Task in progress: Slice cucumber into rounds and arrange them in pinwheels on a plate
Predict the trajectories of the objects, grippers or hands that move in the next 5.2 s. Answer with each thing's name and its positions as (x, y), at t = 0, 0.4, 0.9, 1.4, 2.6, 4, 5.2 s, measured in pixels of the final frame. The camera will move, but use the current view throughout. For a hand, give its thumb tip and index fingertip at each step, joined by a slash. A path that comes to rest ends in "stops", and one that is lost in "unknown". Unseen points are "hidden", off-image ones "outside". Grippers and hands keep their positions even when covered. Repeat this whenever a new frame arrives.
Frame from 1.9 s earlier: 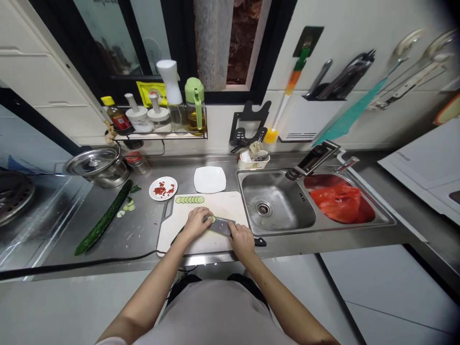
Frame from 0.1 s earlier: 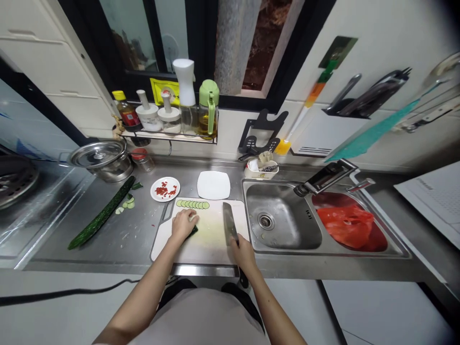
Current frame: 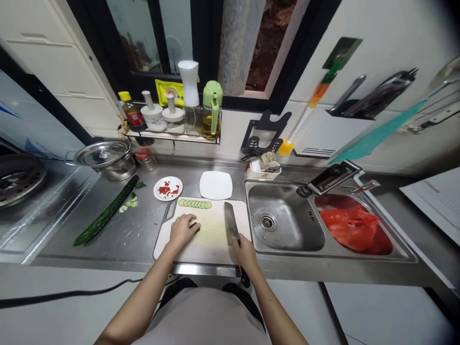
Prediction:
kitchen knife with black handle: (232, 228) (229, 228) (230, 231) (229, 229) (231, 231) (230, 234) (215, 238)
short cut cucumber piece: (193, 228) (190, 231) (164, 214) (160, 210) (159, 209) (154, 214) (154, 214)
round cucumber slice: (208, 205) (208, 205) (208, 205) (208, 205) (208, 205) (205, 217) (200, 222)
left hand: (198, 224)/(195, 218) (189, 238)/(191, 225) (165, 218)/(165, 207) (162, 213)/(162, 203) (170, 209)/(159, 199) (202, 214)/(203, 212) (194, 219)/(195, 217)
right hand: (235, 237)/(233, 242) (232, 237)/(230, 241) (232, 239)/(231, 244) (231, 238)/(230, 243) (233, 238)/(233, 245) (234, 242)/(234, 247) (226, 251)/(224, 249)

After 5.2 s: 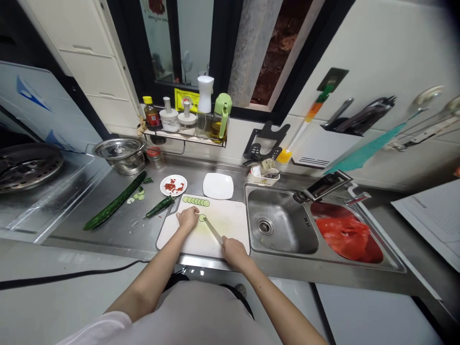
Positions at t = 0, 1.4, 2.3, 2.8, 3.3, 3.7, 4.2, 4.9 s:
kitchen knife with black handle: (216, 233) (215, 233) (216, 236) (216, 236) (216, 234) (223, 237) (226, 232) (225, 231)
round cucumber slice: (202, 218) (202, 217) (202, 218) (205, 222) (204, 223) (206, 222) (190, 209) (185, 206)
left hand: (197, 215)/(198, 213) (197, 215)/(198, 213) (199, 217)/(200, 215) (201, 219)/(204, 219) (201, 220)/(204, 219) (203, 220)/(204, 219) (187, 207)/(187, 207) (180, 205)/(182, 206)
right hand: (226, 245)/(224, 244) (226, 245)/(223, 244) (227, 248)/(223, 247) (226, 248)/(224, 247) (229, 247)/(225, 244) (231, 248)/(231, 250) (233, 243)/(233, 246) (233, 242)/(233, 245)

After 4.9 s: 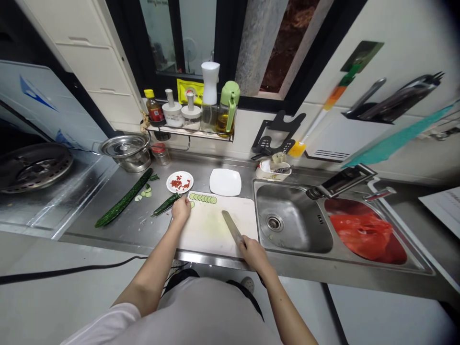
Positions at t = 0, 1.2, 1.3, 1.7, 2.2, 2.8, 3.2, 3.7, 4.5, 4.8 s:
kitchen knife with black handle: (234, 230) (237, 233) (238, 233) (236, 232) (228, 231) (222, 232) stops
round cucumber slice: (213, 200) (214, 200) (214, 201) (214, 203) (209, 214) stops
left hand: (187, 202)/(188, 203) (212, 201)/(213, 197) (212, 201)/(213, 197) (209, 203)/(211, 201) (203, 211)/(206, 210) (202, 212)/(205, 211) (202, 211)/(205, 211) (201, 211)/(205, 212) (202, 211)/(205, 212) (204, 214)/(205, 213)
right hand: (241, 242)/(241, 244) (245, 246)/(245, 248) (245, 247)/(245, 249) (244, 246)/(244, 248) (236, 243)/(237, 245) (231, 245)/(230, 245) (231, 245)/(229, 244) (229, 241)/(227, 239) (229, 241)/(225, 238) (230, 243)/(227, 241)

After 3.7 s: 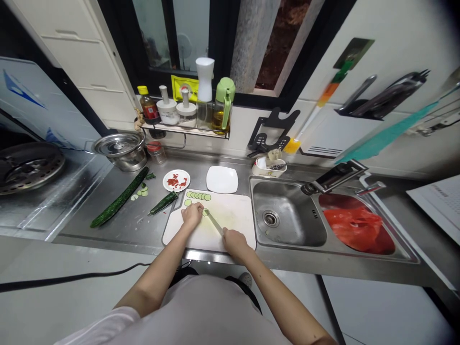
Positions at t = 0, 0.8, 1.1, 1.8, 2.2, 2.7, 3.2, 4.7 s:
kitchen knife with black handle: (216, 224) (216, 224) (217, 226) (218, 226) (220, 229) (226, 232) (228, 229) (229, 227)
round cucumber slice: (206, 212) (205, 212) (206, 212) (207, 214) (207, 214) (206, 213) (191, 205) hidden
left hand: (199, 209)/(203, 209) (199, 209)/(203, 209) (202, 212)/(203, 210) (202, 213)/(204, 211) (202, 213)/(204, 210) (204, 211)/(203, 210) (189, 204)/(188, 204) (194, 200)/(194, 197)
right hand: (227, 237)/(224, 235) (226, 237)/(223, 234) (228, 239)/(225, 237) (228, 239)/(225, 237) (231, 243)/(229, 242) (234, 244)/(234, 246) (235, 240)/(235, 242) (237, 239)/(236, 241)

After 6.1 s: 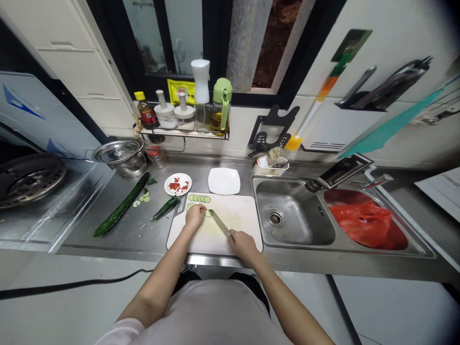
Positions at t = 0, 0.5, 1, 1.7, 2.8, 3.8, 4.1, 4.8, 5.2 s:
kitchen knife with black handle: (222, 225) (219, 225) (219, 224) (219, 225) (221, 227) (223, 227) (232, 227) stops
round cucumber slice: (208, 213) (207, 213) (207, 213) (208, 214) (209, 216) (210, 216) (211, 215) (209, 217) (191, 213)
left hand: (202, 211)/(206, 210) (202, 211)/(206, 210) (202, 211)/(205, 210) (205, 214)/(204, 211) (204, 215)/(207, 213) (203, 215)/(206, 214) (205, 216)/(206, 211) (205, 215)/(205, 215) (189, 212)/(187, 213)
right hand: (231, 236)/(231, 238) (229, 236)/(228, 237) (229, 236)/(227, 236) (229, 236)/(226, 235) (232, 240)/(229, 239) (235, 238)/(231, 237) (240, 238)/(240, 239) stops

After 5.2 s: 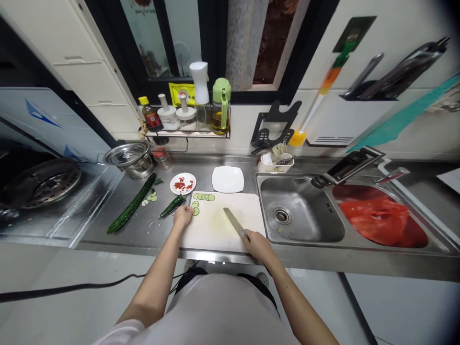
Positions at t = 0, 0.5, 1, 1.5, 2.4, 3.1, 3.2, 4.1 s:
round cucumber slice: (211, 197) (211, 197) (211, 197) (211, 197) (211, 199) (216, 217) stops
left hand: (194, 210)/(192, 211) (191, 207)/(190, 209) (190, 207)/(191, 209) (205, 199)/(205, 195) (208, 199)/(210, 197) (211, 215)/(213, 213) stops

